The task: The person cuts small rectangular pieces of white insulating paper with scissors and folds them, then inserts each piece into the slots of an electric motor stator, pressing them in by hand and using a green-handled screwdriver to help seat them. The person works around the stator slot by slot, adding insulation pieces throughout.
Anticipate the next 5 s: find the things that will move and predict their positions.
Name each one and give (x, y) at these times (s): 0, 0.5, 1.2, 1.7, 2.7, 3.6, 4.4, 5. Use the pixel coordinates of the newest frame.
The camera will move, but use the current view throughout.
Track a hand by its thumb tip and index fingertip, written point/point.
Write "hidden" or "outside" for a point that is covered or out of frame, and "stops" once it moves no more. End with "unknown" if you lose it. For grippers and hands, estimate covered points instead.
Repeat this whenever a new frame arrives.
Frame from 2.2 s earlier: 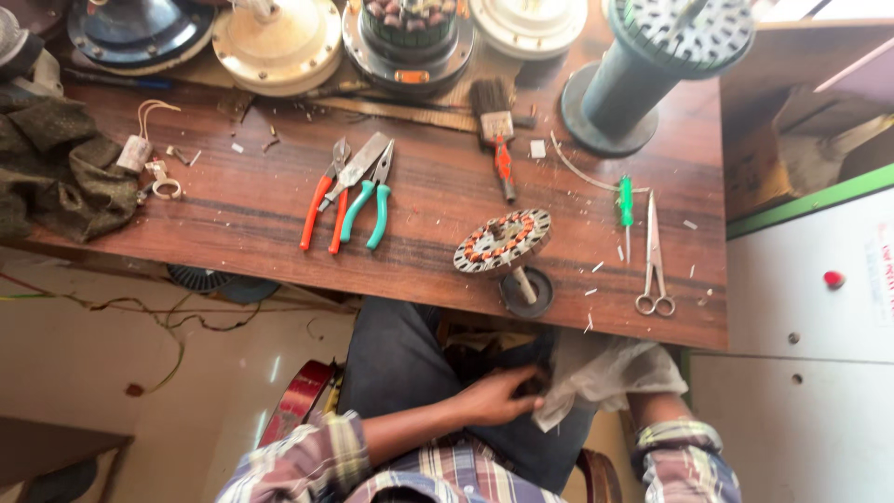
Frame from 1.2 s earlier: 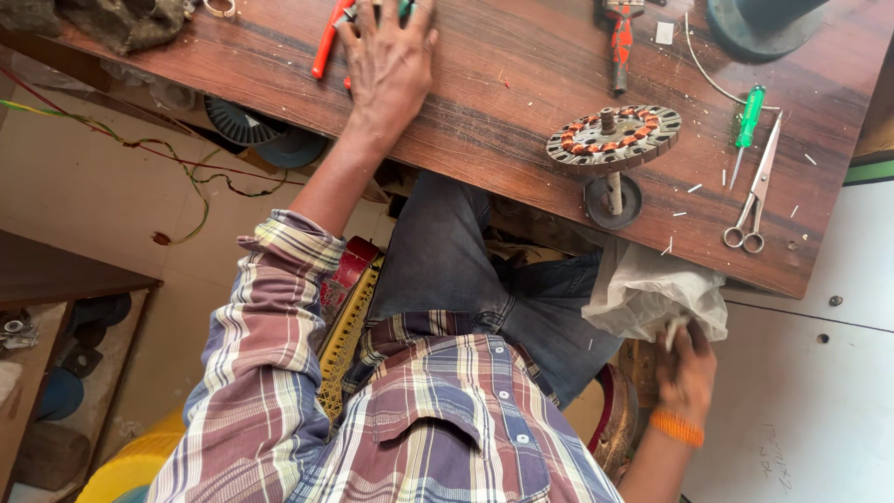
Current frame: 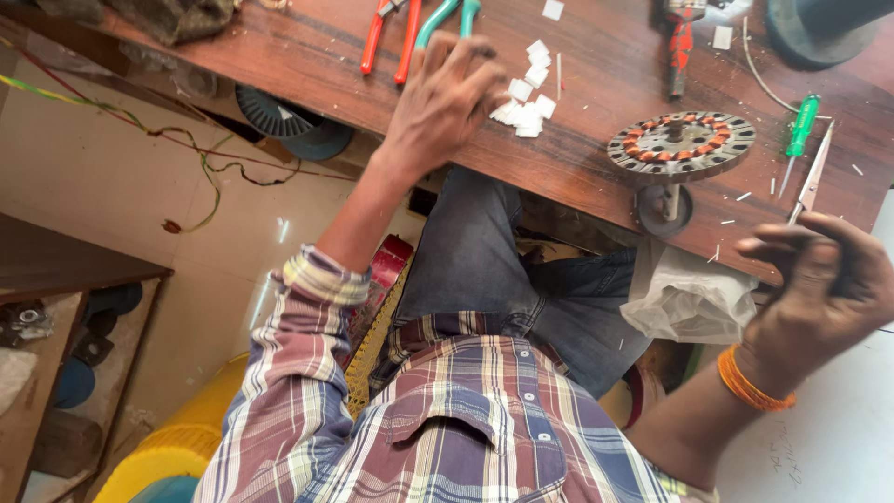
steel scissors: (810, 182) (810, 182) (810, 182) (810, 182) (808, 260) (602, 318) (607, 322) (581, 318)
small white insulating paper piece: (553, 10) (509, 20) (440, 142) (482, 161) (582, 262) (597, 272) (575, 251) (582, 273)
left hand: (505, 98)/(503, 72) (475, 41)/(501, 9) (433, 142)/(427, 135) (468, 159)/(476, 152) (566, 254)/(574, 250) (591, 265)/(590, 264) (564, 253)/(563, 254) (574, 269)/(574, 260)
right hand: (814, 239)/(795, 233) (839, 355)/(834, 340) (808, 345)/(798, 337) (788, 309)/(796, 300) (773, 312)/(815, 279) (560, 392)/(548, 348) (561, 395)/(551, 349) (546, 394)/(535, 339)

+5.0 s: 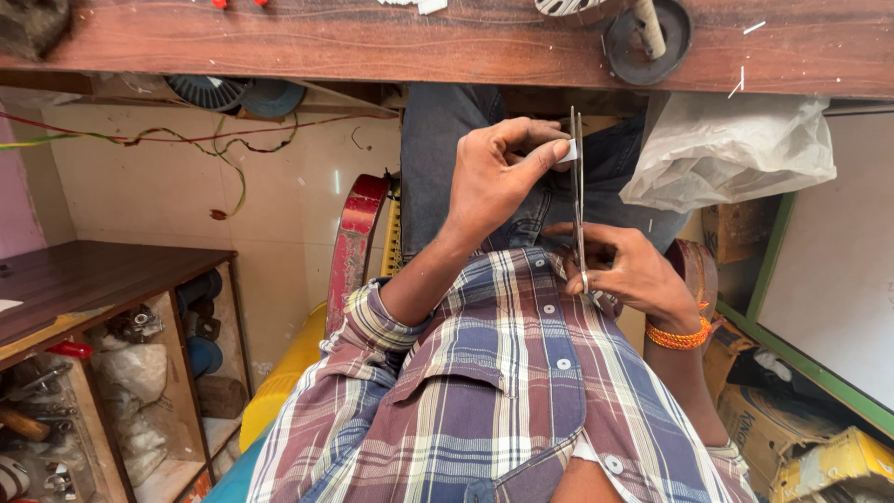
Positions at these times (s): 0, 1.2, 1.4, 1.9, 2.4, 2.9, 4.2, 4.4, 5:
steel scissors: (578, 203) (812, 120) outside (832, 17) stops
small white insulating paper piece: (567, 149) (548, 129) (541, 148) (561, 168) (568, 160) (533, 144) (535, 161) (537, 155) (543, 165)
left hand: (561, 146)/(564, 134) (536, 130)/(540, 133) (533, 146)/(535, 141) (555, 172)/(552, 167) (560, 161)/(565, 159) (529, 145)/(530, 135) (532, 165)/(530, 158) (532, 161)/(529, 154) (538, 179)/(540, 156)
right hand: (566, 291)/(550, 234) (776, 201)/(777, 156) (840, 98)/(849, 47) (565, 175)/(563, 150) (577, 156)/(575, 156) (542, 138)/(541, 132) (545, 167)/(555, 156) (544, 155)/(547, 148) (552, 163)/(554, 158)

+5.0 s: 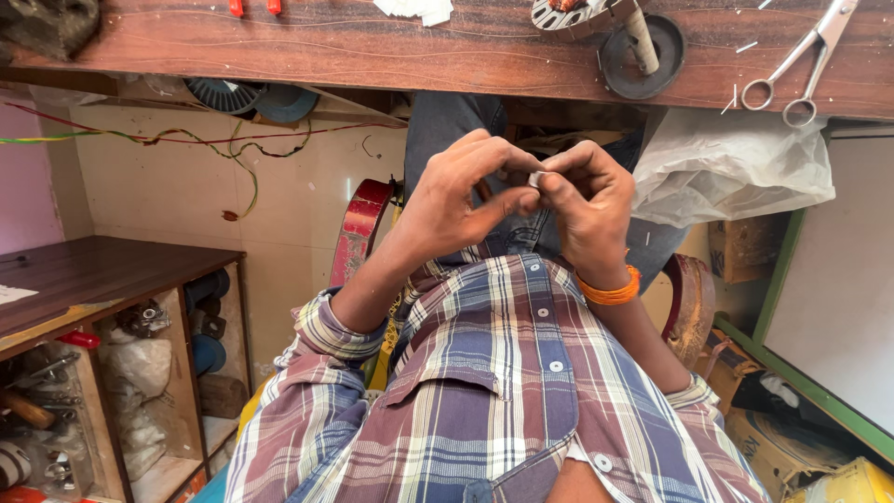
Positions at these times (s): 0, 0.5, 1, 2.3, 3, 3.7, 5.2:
motor stator with copper windings: (576, 11) (576, 11) outside outside outside outside outside
small white insulating paper piece: (536, 179) (553, 183) (723, 169) outside outside outside outside
left hand: (530, 192)/(532, 170) (556, 187)/(549, 180) (622, 23)/outside outside outside outside outside
right hand: (546, 178)/(549, 172) (570, 181)/(560, 184) (733, 173)/(721, 165) outside outside outside outside

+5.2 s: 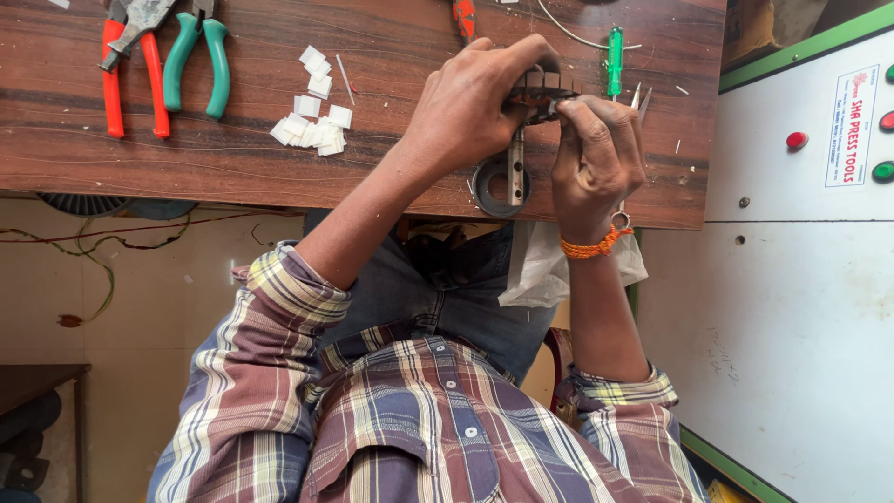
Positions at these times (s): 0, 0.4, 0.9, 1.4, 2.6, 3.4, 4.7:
motor stator with copper windings: (541, 94) (533, 95) (525, 81) (521, 92) (540, 97) (525, 126) (524, 146)
small white insulating paper piece: (555, 106) (547, 104) (536, 102) (526, 100) hidden hidden hidden
left hand: (527, 107)/(540, 66) (532, 100)/(543, 72) (541, 103)/(552, 34) (518, 113)/(522, 76) (528, 114)/(520, 95) (499, 143)/(525, 101) (516, 178)/(517, 126)
right hand: (563, 109)/(566, 103) (562, 105)/(567, 93) (553, 97)/(557, 85) (543, 111)/(545, 103) (570, 123)/(555, 99) (522, 148)/(552, 131) (523, 164)/(553, 116)

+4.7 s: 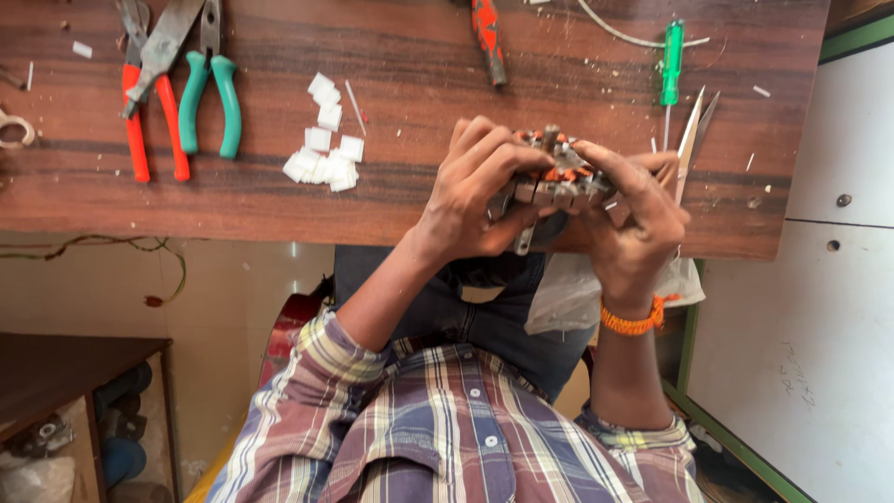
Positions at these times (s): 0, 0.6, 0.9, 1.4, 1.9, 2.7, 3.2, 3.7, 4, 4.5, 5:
motor stator with copper windings: (556, 175) (553, 177) (554, 178) (562, 170) (574, 166) (555, 157) (563, 139) (586, 151) (582, 145) (591, 151) (586, 159)
green-handled screwdriver: (672, 73) (672, 73) (672, 73) (672, 73) (672, 73) (672, 73) (690, 40) (690, 214) (673, 235) (664, 233) (655, 263)
left hand: (547, 208)/(547, 156) (540, 226)/(549, 174) (543, 224)/(544, 177) (533, 199)/(559, 171) (553, 188)/(572, 162) (522, 166)/(536, 125) (529, 147)/(537, 125) (553, 141)/(577, 118) (555, 167)/(573, 127) (576, 160)/(614, 124) (569, 168)/(580, 135)
right hand: (555, 194)/(591, 140) (559, 202)/(578, 175) (560, 197)/(580, 181) (567, 190)/(613, 175) (584, 212)/(577, 191) (712, 128)/(708, 88) (648, 67)/(682, 15) (632, 201)/(685, 176) (615, 212)/(681, 200) (611, 207)/(660, 186) (619, 229)/(643, 216)

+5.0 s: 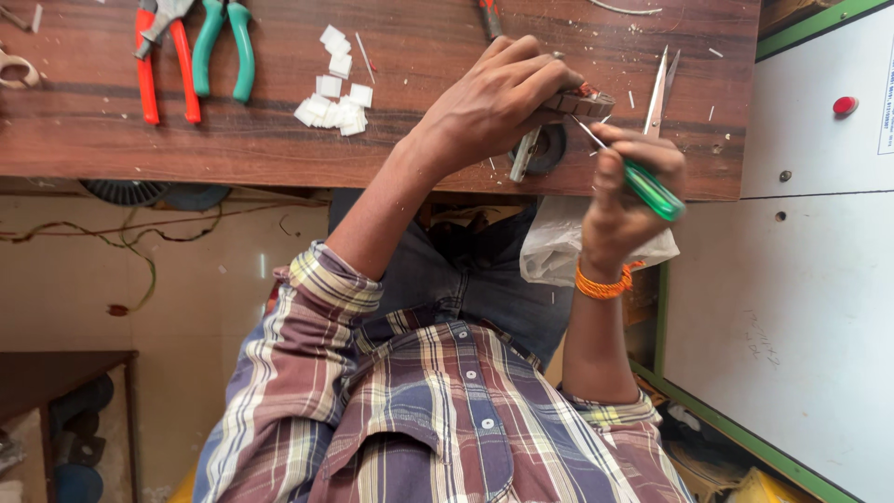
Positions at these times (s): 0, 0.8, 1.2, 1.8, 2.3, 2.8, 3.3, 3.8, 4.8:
motor stator with copper windings: (576, 101) (566, 97) (555, 88) (543, 101) (555, 63) (541, 65) stops
steel scissors: (655, 109) (655, 109) (655, 109) (655, 109) (655, 109) (655, 109) (655, 109) (658, 151) (531, 260)
green-handled screwdriver: (643, 182) (621, 180) (684, 59) (592, 31) stops
small white insulating paper piece: hidden hidden hidden hidden hidden (326, 86) (291, 82) (282, 150) (486, 211)
left hand: (560, 113)/(570, 79) (548, 119)/(557, 78) (528, 117)/(540, 74) (521, 121)/(531, 76) (520, 99)/(517, 34) (317, 107)/(308, 74) (294, 151)/(258, 120) (281, 178)/(272, 155) (473, 214)/(478, 197)
right hand: (610, 154)/(628, 147) (590, 141)/(607, 140) (654, 59)/(667, 59) (554, 135)/(558, 68) (545, 97)/(566, 29) unknown

